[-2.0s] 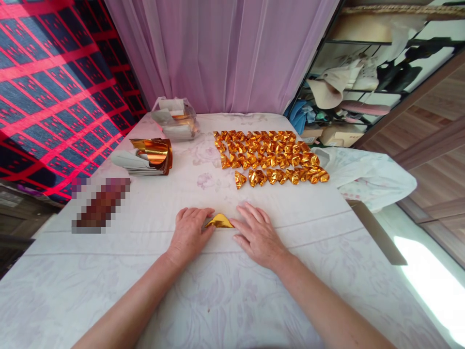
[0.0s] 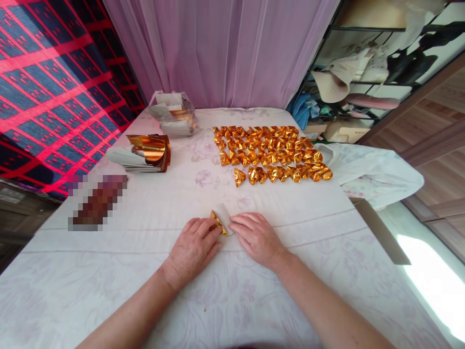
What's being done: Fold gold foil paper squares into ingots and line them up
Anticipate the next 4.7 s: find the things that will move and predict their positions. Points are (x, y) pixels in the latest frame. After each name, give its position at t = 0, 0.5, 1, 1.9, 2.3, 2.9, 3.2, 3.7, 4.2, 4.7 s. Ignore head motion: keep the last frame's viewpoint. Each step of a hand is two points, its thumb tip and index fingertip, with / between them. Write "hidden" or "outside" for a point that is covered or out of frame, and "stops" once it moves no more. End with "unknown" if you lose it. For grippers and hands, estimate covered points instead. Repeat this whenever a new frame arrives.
left hand: (218, 241)/(223, 230) (220, 239)/(223, 228) (218, 236)/(222, 230) (217, 244)/(224, 231) (217, 245)/(223, 232) (217, 245)/(225, 234) (217, 246)/(226, 234) (216, 245)/(226, 235) (215, 245)/(226, 237) (216, 247)/(225, 240)
right hand: (240, 230)/(227, 227) (237, 226)/(225, 223) (230, 235)/(226, 238) (229, 227)/(230, 229) (227, 224)/(229, 228) (228, 226)/(230, 227) stops

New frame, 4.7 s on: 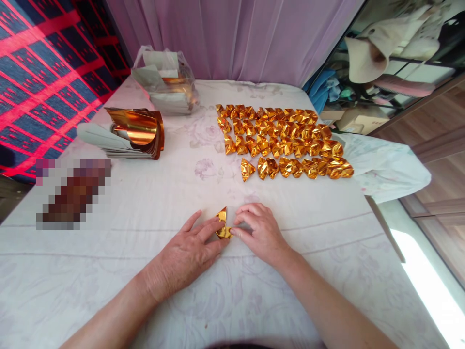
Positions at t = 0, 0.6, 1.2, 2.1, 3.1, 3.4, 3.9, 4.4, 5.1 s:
left hand: (218, 251)/(228, 242) (216, 249)/(229, 242) (212, 247)/(222, 250) (223, 243)/(220, 232) (206, 222)/(211, 224) (210, 232)/(216, 228) (221, 244)/(220, 229) (217, 251)/(228, 233) (218, 253)/(226, 235)
right hand: (232, 226)/(235, 225) (232, 229)/(234, 225) (234, 226)/(234, 225) (232, 232)/(232, 233) (239, 229)/(233, 231) (230, 237)/(227, 237) (230, 233)/(229, 234) (228, 228)/(229, 229) (237, 228)/(230, 225)

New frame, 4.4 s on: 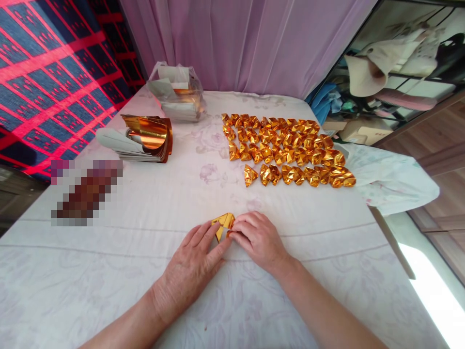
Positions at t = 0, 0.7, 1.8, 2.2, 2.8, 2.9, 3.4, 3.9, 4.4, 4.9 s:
left hand: (219, 254)/(230, 236) (219, 255)/(228, 238) (229, 256)/(231, 230) (228, 256)/(230, 231) (227, 256)/(230, 233) (226, 257)/(231, 234) (216, 261)/(226, 240) (210, 258)/(222, 243) (208, 243)/(220, 234) (208, 244)/(220, 235)

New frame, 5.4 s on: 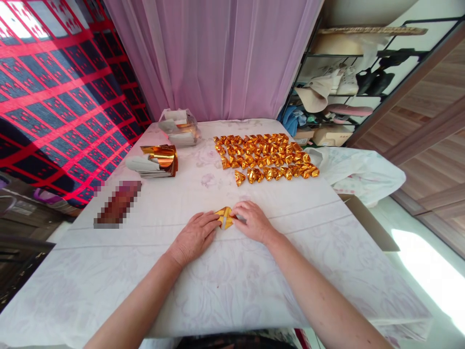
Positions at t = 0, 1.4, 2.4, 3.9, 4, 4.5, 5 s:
left hand: (213, 231)/(222, 224) (223, 226)/(224, 223) (220, 218)/(221, 218) (220, 215)/(221, 216) (220, 215)/(220, 216) (219, 218)/(224, 218) (216, 218)/(226, 217)

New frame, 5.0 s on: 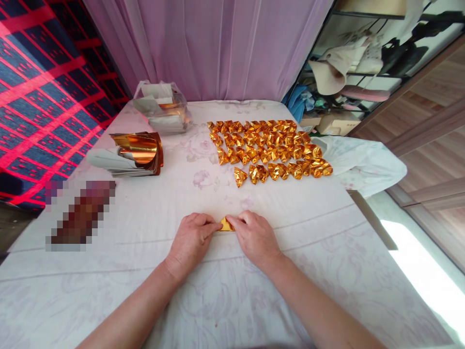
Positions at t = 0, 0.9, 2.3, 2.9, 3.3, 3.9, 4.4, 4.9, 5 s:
left hand: (212, 227)/(224, 227) (217, 230)/(220, 227) (221, 237)/(225, 233) (219, 237)/(222, 239) (219, 238)/(222, 239) (228, 245)/(229, 235) (230, 245)/(228, 234) (224, 235)/(224, 234) (223, 236)/(227, 231)
right hand: (235, 224)/(227, 218) (231, 230)/(228, 222) (246, 223)/(237, 225) (230, 223)/(228, 222) (228, 219)/(229, 220) (243, 228)/(231, 227) (240, 233)/(234, 233) (253, 237)/(248, 239) (252, 236)/(246, 238)

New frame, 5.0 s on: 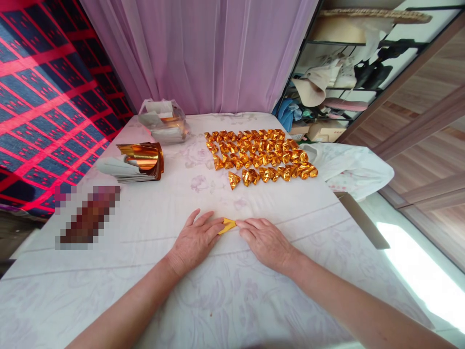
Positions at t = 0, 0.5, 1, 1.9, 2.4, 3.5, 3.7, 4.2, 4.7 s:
folded gold foil paper: (227, 225) (224, 226) (224, 226) (226, 223) (220, 207) (214, 196) (213, 197) (213, 200) (212, 204)
left hand: (218, 234)/(222, 230) (207, 240)/(215, 233) (212, 242)/(216, 239) (216, 230)/(218, 228) (207, 217)/(211, 208) (203, 203)/(205, 198) (204, 205)/(205, 200) (205, 205)/(205, 203) (203, 206)/(202, 211)
right hand: (245, 233)/(240, 236) (243, 233)/(234, 232) (243, 234)/(233, 231) (239, 225)/(234, 224) (232, 211)/(227, 207) (224, 199)/(222, 198) (224, 198)/(221, 200) (224, 199)/(221, 203) (222, 202)/(220, 205)

